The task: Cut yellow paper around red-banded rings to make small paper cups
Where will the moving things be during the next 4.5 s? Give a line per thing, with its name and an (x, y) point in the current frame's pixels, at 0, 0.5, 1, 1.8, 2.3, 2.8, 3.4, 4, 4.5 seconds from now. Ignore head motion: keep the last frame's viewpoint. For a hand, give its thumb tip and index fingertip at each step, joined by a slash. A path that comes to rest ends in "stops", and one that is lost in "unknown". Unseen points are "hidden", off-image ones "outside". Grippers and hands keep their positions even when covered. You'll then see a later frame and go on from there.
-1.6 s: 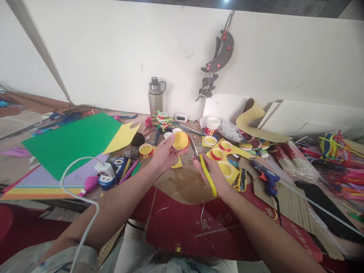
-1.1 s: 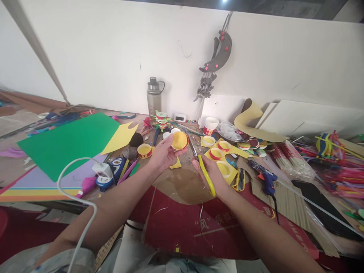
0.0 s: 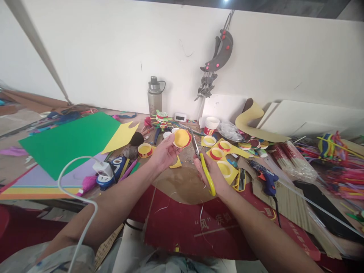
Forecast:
small yellow paper cup with red band: (183, 139) (185, 140) (182, 142) (182, 142) (181, 142) (184, 142) (195, 152) (193, 147) (191, 158)
scissors with yellow and red handles: (201, 159) (203, 158) (201, 159) (201, 159) (201, 159) (206, 155) (209, 153) (209, 152) (203, 155)
left hand: (175, 133)/(178, 132) (181, 135)/(182, 134) (178, 133)/(182, 133) (178, 133)/(183, 133) (178, 133)/(182, 133) (179, 135)/(182, 136) (192, 149)/(193, 149) (190, 150)/(193, 145) (191, 147)/(195, 151)
right hand: (190, 159)/(194, 163) (195, 157)/(196, 163) (191, 159)/(196, 164) (192, 160)/(196, 164) (191, 160)/(198, 166) (199, 152)/(197, 155) (200, 152)/(205, 161) (202, 151)/(204, 156) (189, 162)/(196, 153)

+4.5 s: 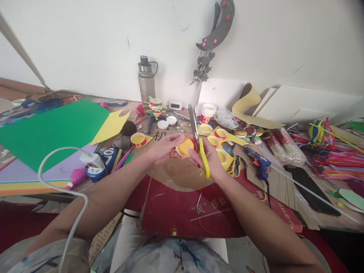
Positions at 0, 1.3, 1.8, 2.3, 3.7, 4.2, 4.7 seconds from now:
small yellow paper cup with red band: (186, 146) (178, 129) stops
left hand: (186, 135)/(191, 139) (172, 121)/(177, 122) (172, 119)/(176, 121) (173, 120)/(178, 122) (171, 120)/(175, 120) stops
right hand: (184, 151)/(191, 142) (186, 150)/(189, 149) (186, 150)/(190, 151) (187, 149)/(189, 150) (189, 147)/(189, 151) (185, 149)/(190, 152) (193, 145)/(191, 149)

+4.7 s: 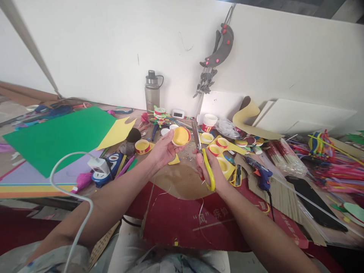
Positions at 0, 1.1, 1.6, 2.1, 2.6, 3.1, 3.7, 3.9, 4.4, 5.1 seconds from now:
small yellow paper cup with red band: (181, 136) (179, 137) (166, 126) (165, 123) (166, 124) (165, 122) (163, 122) (163, 121) (177, 131) (190, 145)
scissors with yellow and red handles: (202, 154) (206, 153) (195, 165) (194, 162) (189, 154) (191, 160) stops
curved yellow paper scrap: (176, 160) (176, 160) (176, 160) (176, 160) (176, 160) (169, 172) hidden hidden hidden hidden
left hand: (175, 128)/(178, 130) (176, 133)/(175, 135) (162, 120)/(160, 126) (162, 116)/(159, 123) (160, 118)/(160, 123) (159, 118)/(158, 124) (158, 116)/(156, 121) (157, 116)/(157, 121) (175, 127)/(171, 130) (187, 143)/(186, 143)
right hand: (196, 153)/(195, 157) (199, 146)/(198, 154) (187, 165)/(192, 167) (189, 164)/(193, 158) (189, 157)/(192, 150) (175, 170)/(173, 173) (156, 161)/(164, 149) (140, 206)/(139, 177) (185, 151)/(185, 149) (192, 147)/(193, 146)

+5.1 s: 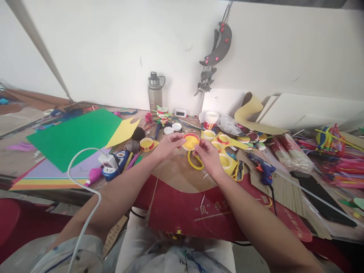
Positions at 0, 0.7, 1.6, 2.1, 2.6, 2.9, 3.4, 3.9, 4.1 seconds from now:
small yellow paper cup with red band: (191, 142) (188, 141) (182, 135) (174, 132) (174, 131) (176, 129) stops
scissors with yellow and red handles: (195, 157) (195, 157) (195, 157) (193, 151) (197, 145) (194, 148) stops
left hand: (188, 140)/(187, 140) (186, 136)/(188, 139) (177, 128)/(182, 130) (169, 124)/(175, 127) (167, 120)/(173, 124) (169, 122)/(173, 124) (170, 121)/(175, 124) stops
right hand: (193, 143)/(194, 143) (184, 153)/(194, 132) (196, 144)/(197, 139) (196, 157)/(198, 148) (192, 153)/(191, 148) (190, 159)/(191, 155) (187, 152)/(188, 152) (186, 151)/(188, 155) (186, 151)/(188, 157)

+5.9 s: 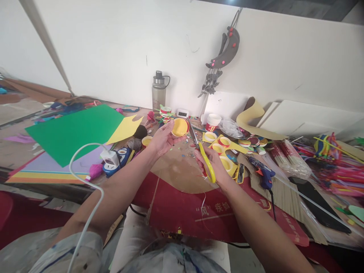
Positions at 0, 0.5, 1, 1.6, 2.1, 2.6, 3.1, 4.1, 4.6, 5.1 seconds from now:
small yellow paper cup with red band: (180, 127) (180, 128) (179, 128) (179, 127) (182, 129) (183, 129) (183, 129) (196, 143) (188, 139) (184, 132)
scissors with yellow and red handles: (200, 149) (201, 150) (200, 150) (199, 150) (201, 150) (201, 149) (201, 149) (212, 142) (211, 144) (210, 144)
left hand: (176, 119)/(179, 122) (175, 119)/(179, 122) (175, 119)/(177, 122) (173, 118)/(177, 121) (176, 122)/(179, 124) (177, 123)/(180, 124) (178, 123)/(180, 124) (194, 138)/(193, 141) (184, 134)/(185, 137) (179, 127)/(180, 131)
right hand: (191, 150)/(188, 147) (191, 150)/(188, 149) (190, 151)/(187, 150) (191, 150)/(190, 150) (191, 149)/(191, 150) (192, 148)/(190, 150) (192, 148)/(191, 152) (197, 146)/(205, 138) (206, 139)/(204, 143) (201, 141)/(203, 145)

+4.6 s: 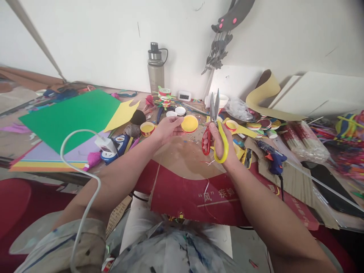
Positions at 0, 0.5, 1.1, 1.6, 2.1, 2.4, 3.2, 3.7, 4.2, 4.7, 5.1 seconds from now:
small yellow paper cup with red band: (189, 124) (185, 115) (186, 116) (194, 131) (187, 120) (179, 118) (179, 121) stops
scissors with yellow and red handles: (214, 127) (213, 128) (212, 130) (212, 129) (208, 131) (206, 131) (203, 136) stops
left hand: (185, 117)/(186, 121) (178, 110)/(180, 114) (181, 112)/(179, 115) (193, 122)/(193, 120) (186, 113)/(186, 114) (182, 110)/(182, 110) (186, 113)/(183, 116) stops
right hand: (209, 121)/(207, 127) (203, 125)/(205, 129) (204, 127)/(204, 128) (196, 134)/(205, 126) unknown

